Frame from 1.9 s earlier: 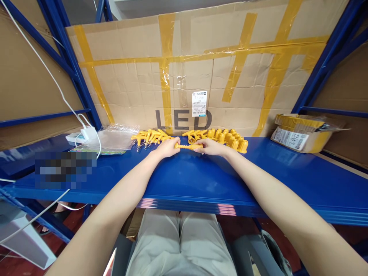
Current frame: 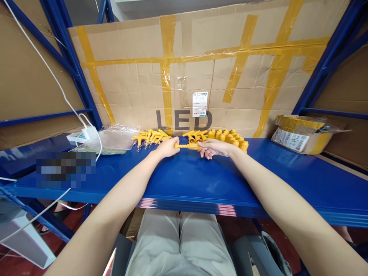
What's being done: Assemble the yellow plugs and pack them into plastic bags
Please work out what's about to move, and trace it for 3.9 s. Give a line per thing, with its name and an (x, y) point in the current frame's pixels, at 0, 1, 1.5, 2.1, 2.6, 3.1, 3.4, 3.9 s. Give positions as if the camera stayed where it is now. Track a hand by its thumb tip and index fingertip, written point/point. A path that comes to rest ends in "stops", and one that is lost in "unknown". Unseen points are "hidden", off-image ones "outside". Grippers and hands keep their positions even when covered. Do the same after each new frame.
yellow T-handle corkscrew: (180, 146) (180, 146) (180, 146) (180, 146) (180, 146) (180, 145) (180, 146) (188, 132)
yellow plastic sleeve cap: (194, 146) (194, 146) (193, 146) (194, 146) (194, 146) (194, 146) (194, 146) (202, 132)
left hand: (177, 149)/(178, 146) (180, 151)/(178, 146) (181, 151)/(177, 146) (182, 151)/(178, 146) (182, 151)/(178, 146) (182, 150)/(178, 146) (182, 150)/(178, 146) (176, 147)/(175, 137)
right hand: (195, 144)/(200, 150) (198, 136)/(198, 152) (196, 147)/(198, 149) (195, 144)/(199, 150) (195, 141)/(198, 150) (196, 139)/(198, 150) (196, 139)/(197, 150) (205, 129)/(206, 129)

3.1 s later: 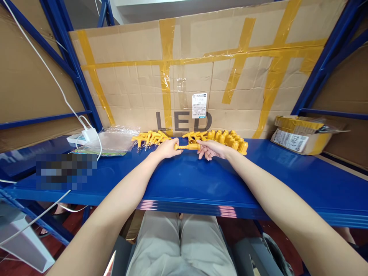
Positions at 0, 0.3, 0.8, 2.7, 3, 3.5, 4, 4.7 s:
yellow T-handle corkscrew: (180, 146) (180, 147) (187, 133) (184, 135) stops
yellow plastic sleeve cap: (194, 146) (194, 147) (201, 133) hidden hidden hidden hidden (187, 141)
yellow T-handle corkscrew: hidden hidden (173, 143) (174, 143) (174, 143) (172, 143) (165, 130) (161, 130)
left hand: (182, 151)/(178, 147) (182, 151)/(178, 147) (176, 148)/(175, 138) (172, 150)/(176, 143) (171, 149)/(175, 143) (169, 149)/(171, 143) (166, 136)/(163, 129) (165, 133)/(160, 130)
right hand: (195, 140)/(198, 151) (195, 140)/(197, 151) (204, 130)/(206, 130) (185, 144)/(182, 145) (185, 144)/(180, 142) (186, 144)/(180, 142) (188, 141)/(183, 135) (219, 134)/(220, 126)

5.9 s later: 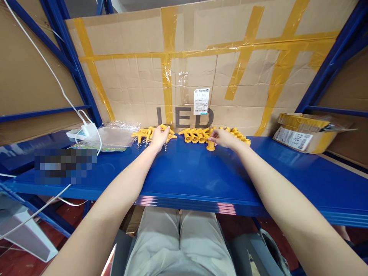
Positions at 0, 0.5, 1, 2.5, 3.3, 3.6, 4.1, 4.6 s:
yellow T-handle corkscrew: (165, 130) (173, 137) (174, 137) (178, 140) (180, 144) stops
yellow plastic sleeve cap: (212, 143) (205, 143) (198, 146) (197, 144) stops
left hand: (169, 126)/(169, 130) (175, 132)/(171, 128) (177, 133)/(172, 129) (184, 143)/(180, 136) (179, 148)/(179, 144) stops
right hand: (209, 139)/(211, 139) (202, 147)/(207, 146) (202, 148)/(196, 144) (198, 149)/(195, 143) (199, 149)/(196, 139) (197, 144)/(198, 144) (198, 137)/(199, 143) (197, 136)/(202, 146)

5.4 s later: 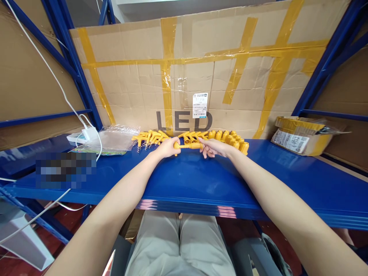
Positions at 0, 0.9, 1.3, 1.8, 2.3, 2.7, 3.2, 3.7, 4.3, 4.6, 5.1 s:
right hand: (197, 137)/(201, 150) (197, 138)/(199, 146) (196, 146)/(197, 143) (196, 146)/(196, 145) (195, 141)/(198, 149) (196, 138)/(198, 150) (195, 142)/(199, 149) (195, 138)/(198, 153) (195, 147)/(197, 150) (195, 143)/(198, 151) (195, 142)/(198, 151)

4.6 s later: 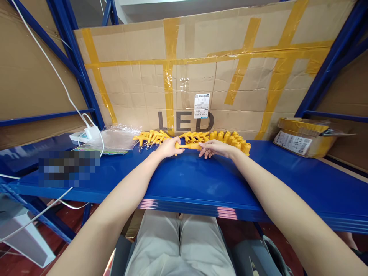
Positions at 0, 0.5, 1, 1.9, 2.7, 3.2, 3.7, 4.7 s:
yellow T-handle corkscrew: (180, 146) (180, 146) (180, 146) (183, 132) (181, 134) stops
yellow plastic sleeve cap: (194, 146) (194, 146) (195, 145) (189, 141) (185, 141) stops
yellow plastic sleeve cap: hidden hidden hidden (236, 149) (236, 149) (236, 149) (237, 150) (226, 152)
left hand: (184, 150)/(179, 146) (184, 150)/(179, 146) (184, 150)/(180, 145) (174, 144)/(173, 144) (174, 144)/(174, 145) (171, 145)/(172, 144) stops
right hand: (196, 144)/(199, 152) (196, 142)/(199, 152) (197, 140)/(198, 150) (186, 136)/(185, 131) (180, 143)/(178, 138) (219, 137)/(217, 136) (235, 147)/(239, 148) (215, 153)/(218, 147)

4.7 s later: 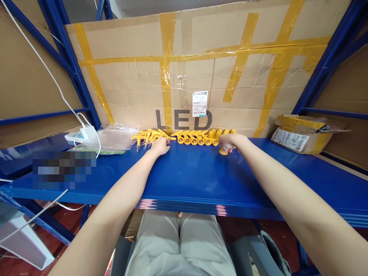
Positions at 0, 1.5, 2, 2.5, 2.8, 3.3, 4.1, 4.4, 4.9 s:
yellow T-handle corkscrew: (170, 139) (171, 143) (172, 143) (169, 136) (169, 137) (172, 143) (174, 144) (178, 145) (178, 145)
yellow plastic sleeve cap: (224, 150) (201, 146) (201, 145) (201, 145) (201, 145) (201, 144) (199, 145) (196, 145) (195, 145)
left hand: (168, 147)/(170, 144) (168, 147)/(173, 145) (169, 147)/(173, 146) (172, 137)/(172, 134) (171, 140)/(173, 136) (174, 145)/(174, 141) (176, 147)/(176, 144) (180, 148)/(179, 146) (179, 148)/(179, 148)
right hand: (214, 151)/(217, 145) (197, 151)/(201, 150) (197, 151)/(201, 150) (197, 151)/(201, 150) (197, 151)/(201, 150) (199, 149)/(202, 146) (202, 149)/(200, 144) (197, 149)/(195, 144) (195, 148)/(193, 144)

